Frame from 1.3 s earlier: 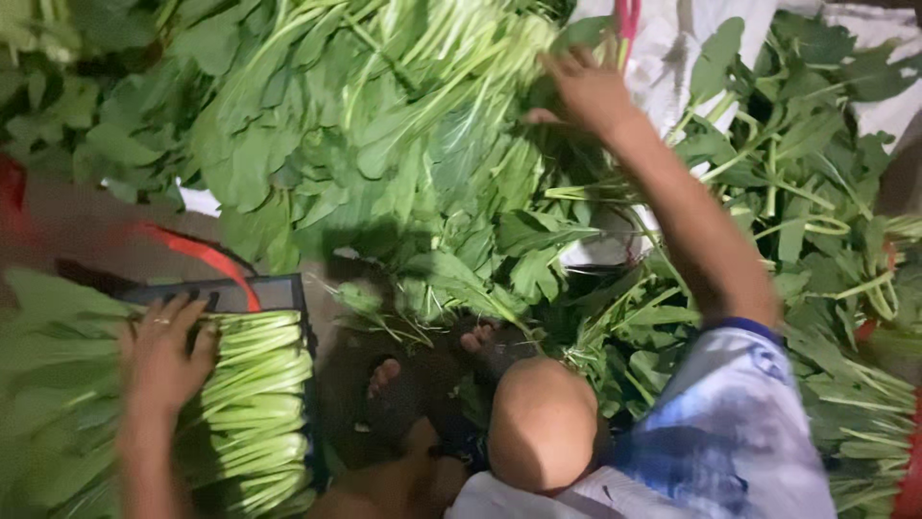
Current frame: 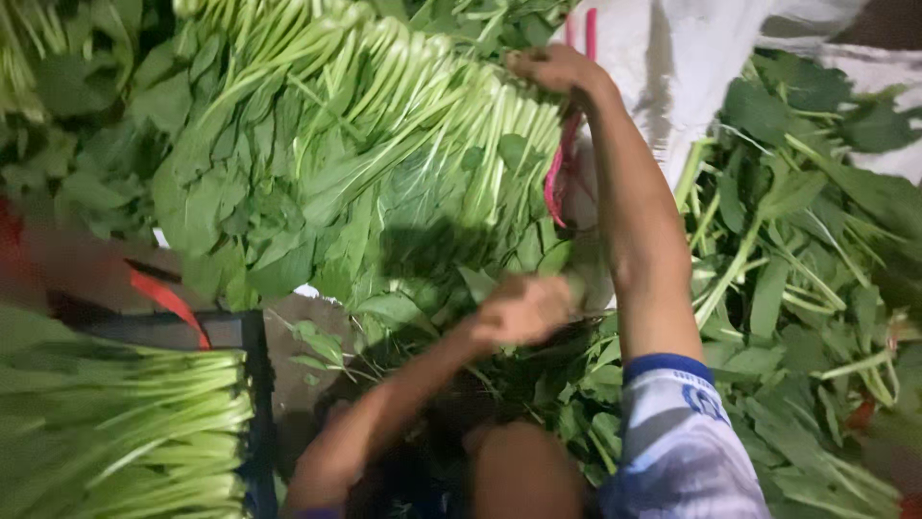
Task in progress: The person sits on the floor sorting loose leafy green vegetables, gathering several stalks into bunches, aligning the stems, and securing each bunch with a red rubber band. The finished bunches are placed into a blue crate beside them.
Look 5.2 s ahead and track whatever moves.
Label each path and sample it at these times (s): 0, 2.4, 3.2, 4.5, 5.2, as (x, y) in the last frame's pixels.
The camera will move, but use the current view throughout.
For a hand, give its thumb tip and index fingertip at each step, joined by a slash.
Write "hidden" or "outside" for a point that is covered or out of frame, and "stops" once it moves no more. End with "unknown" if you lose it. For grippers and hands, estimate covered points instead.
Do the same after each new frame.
bunch of leafy greens: hidden (677, 42) (378, 186) (341, 245) (302, 236)
handful of leafy green stalks: hidden hidden hidden (487, 206) (454, 199)
left hand: (552, 321)/(551, 315) (643, 234)/(725, 233) (439, 284)/(418, 264) (410, 309)/(418, 300) (409, 287)/(397, 253)
right hand: (497, 61)/(506, 60) outside (427, 294)/(433, 263) (511, 277)/(481, 255) (465, 288)/(463, 244)

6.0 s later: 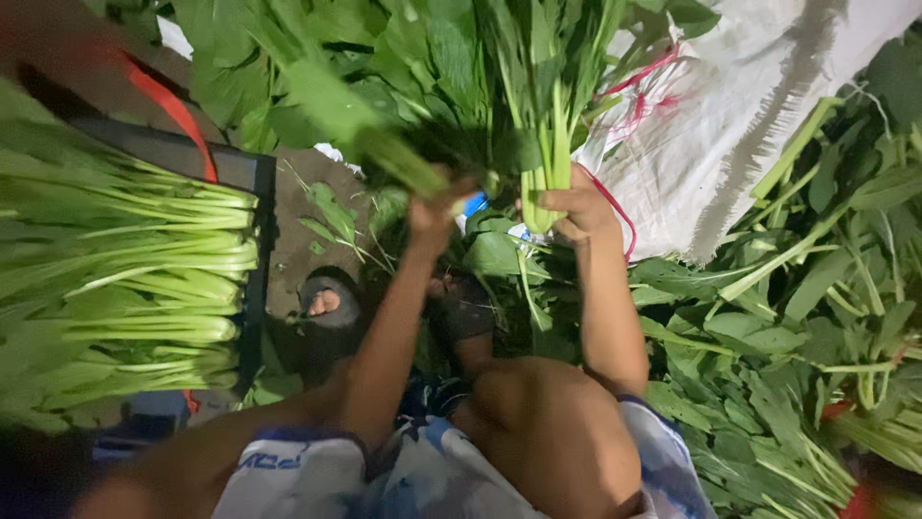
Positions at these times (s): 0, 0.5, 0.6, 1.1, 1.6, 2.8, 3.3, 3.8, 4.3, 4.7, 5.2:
bunch of leafy greens: (353, 123) (350, 113) (317, 113) (307, 128) (235, 91) (341, 135) (371, 113) (349, 118) (366, 142) (281, 152) (325, 143)
handful of leafy green stalks: (547, 108) (546, 116) (549, 107) (540, 67) (550, 90) (902, 229) (872, 234) hidden hidden hidden hidden
left hand: (468, 172)/(456, 154) (447, 163)/(438, 156) (458, 160)/(441, 174) (444, 156)/(440, 167) (357, 171)/(350, 187) (440, 169)/(438, 150) (464, 198)/(476, 189) (445, 183)/(445, 165) (423, 216)/(463, 162) (345, 223)/(374, 198) (344, 222)/(387, 162)
right hand: (542, 200)/(529, 159) (548, 193)/(533, 164) (554, 189)/(537, 160) (513, 202)/(509, 173) (543, 189)/(535, 153) outside/(912, 137) (921, 343)/(884, 212) (482, 223)/(480, 157) (471, 269)/(477, 176) (507, 252)/(503, 223) (433, 168)/(463, 127)

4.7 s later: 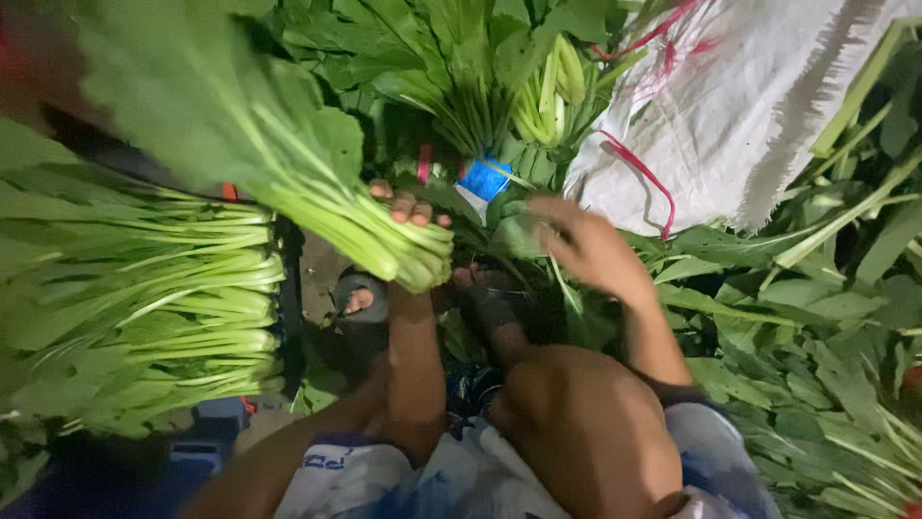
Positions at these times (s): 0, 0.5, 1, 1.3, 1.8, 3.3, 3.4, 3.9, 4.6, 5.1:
bunch of leafy greens: (281, 159) (326, 141) (310, 163) (315, 168) (346, 163) (356, 148) (357, 146) (346, 136) (367, 99) (340, 98)
left hand: (357, 224)/(382, 194) (356, 222)/(394, 152) (357, 226)/(381, 196) (366, 241)/(388, 203) (377, 227)/(419, 163) (392, 184)/(416, 145) (396, 186)/(420, 149) (387, 180)/(420, 131) (430, 163)/(455, 134) (433, 167)/(454, 141)
right hand: (531, 234)/(524, 203) (444, 151)/(472, 101) (513, 180)/(500, 164) (578, 102)/outside (470, 152)/(464, 137) (664, 107)/(641, 127) (906, 50)/(906, 46) (405, 91)/(383, 10) (788, 32)/outside (445, 177)/(436, 148)

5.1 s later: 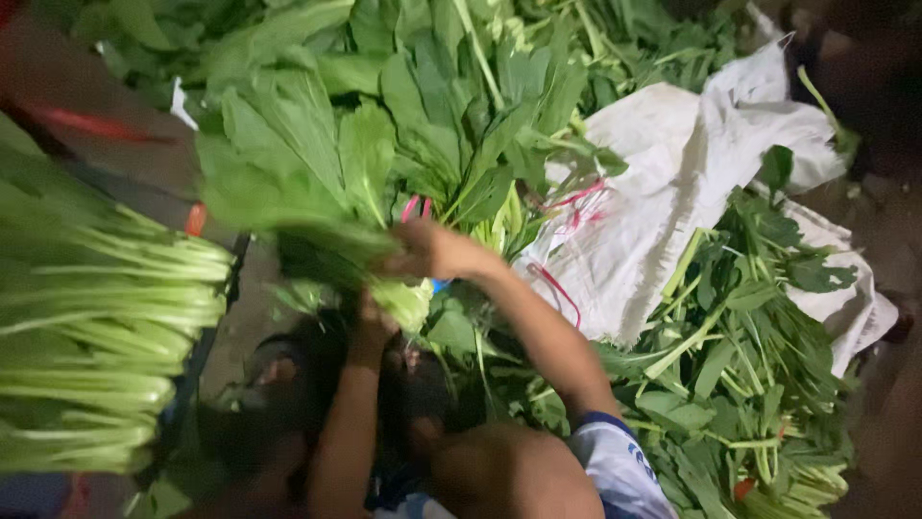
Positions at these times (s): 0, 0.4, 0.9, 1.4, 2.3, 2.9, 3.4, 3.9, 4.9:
bunch of leafy greens: (324, 195) (336, 208) (358, 190) (367, 193) (357, 161) (379, 138) (384, 140) outside outside
left hand: (389, 268)/(409, 252) (399, 271)/(405, 252) (394, 277)/(375, 260) (352, 296)/(361, 287) (348, 240)/(329, 244) (311, 252)/(297, 259) (363, 274)/(348, 254) (96, 344)/(93, 310) outside
right hand: (405, 275)/(398, 252) (407, 272)/(428, 246) (399, 303)/(394, 272) (382, 291)/(377, 283) (349, 257)/(336, 249) (353, 234)/(337, 222) (427, 138)/(384, 77) (95, 353)/(61, 295) (131, 416)/(99, 361)

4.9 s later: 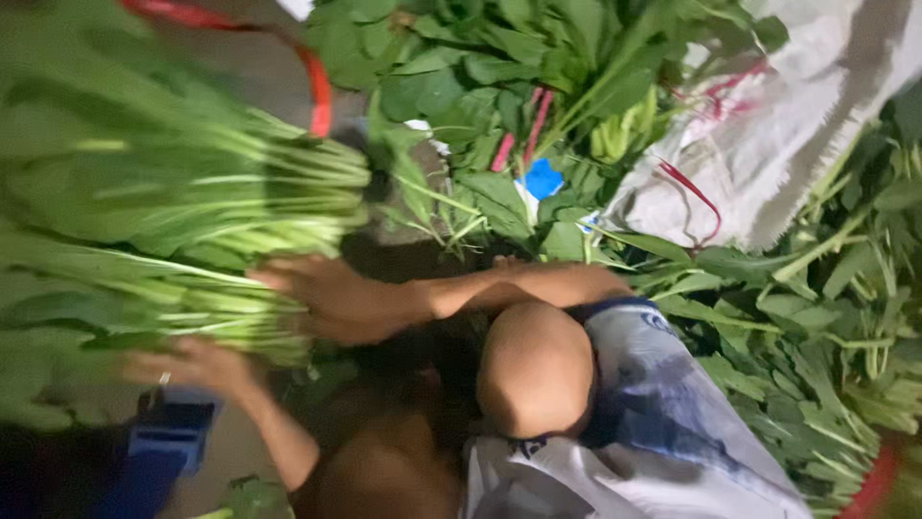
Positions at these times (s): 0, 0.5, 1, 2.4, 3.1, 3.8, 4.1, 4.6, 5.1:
bunch of leafy greens: (180, 296) (290, 291) stops
bunch of leafy greens: (605, 79) (613, 73) (606, 76) (586, 90) (506, 32) (501, 49) (525, 73) (494, 82) (521, 86)
left hand: (180, 347)/(139, 358) (230, 284)/(193, 269) (543, 151)/(534, 161) (558, 164)/(552, 172) (473, 103)/(492, 89) (479, 152)/(502, 104) (530, 175)/(545, 116) (466, 203)/(494, 178) (451, 233)/(480, 165)
right hand: (311, 316)/(275, 265) (566, 127)/(550, 134) (610, 149)/(631, 127) (603, 158)/(629, 118) (565, 121)/(599, 80) (781, 106)/(745, 91) (578, 166)/(591, 126) (478, 162)/(482, 128) outside

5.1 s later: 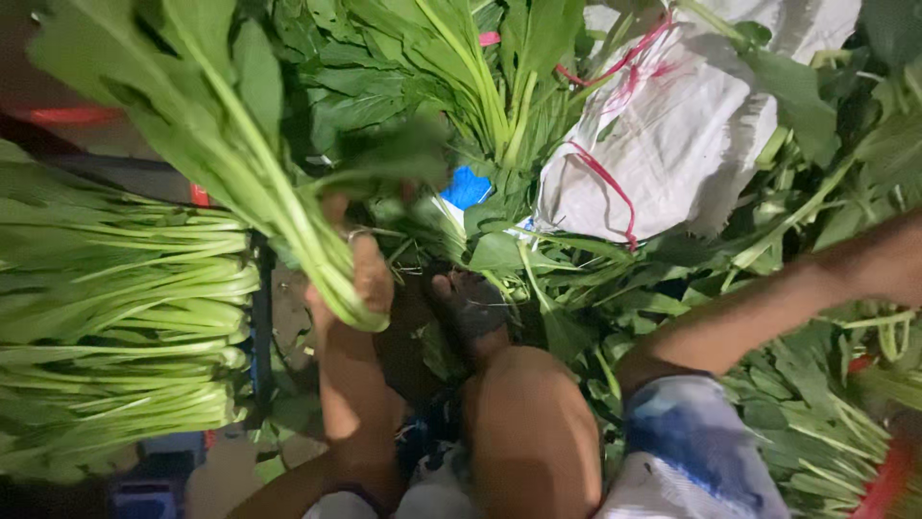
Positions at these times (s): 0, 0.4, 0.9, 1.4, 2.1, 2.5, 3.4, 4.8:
bunch of leafy greens: (245, 166) (269, 170) (321, 135) (327, 139) (330, 162) (284, 155) (309, 143) (333, 150)
pink-red plastic tie string: (488, 39) (488, 39) (488, 39) (488, 39) (488, 39) (488, 39) (488, 39) (560, 110)
left hand: (312, 289)/(336, 210) (356, 287)/(356, 168) (369, 233)/(416, 178) (395, 218)/(404, 147) (352, 229)/(397, 167) (312, 240)/(336, 137) (318, 212)/(385, 134) (357, 223)/(436, 174)
right hand: outside (489, 142)/(514, 123) (593, 146)/(568, 140) (532, 130)/(570, 65) (814, 78)/(809, 37) (491, 138)/(494, 113) (454, 114)/(474, 72) (662, 81)/(646, 78)

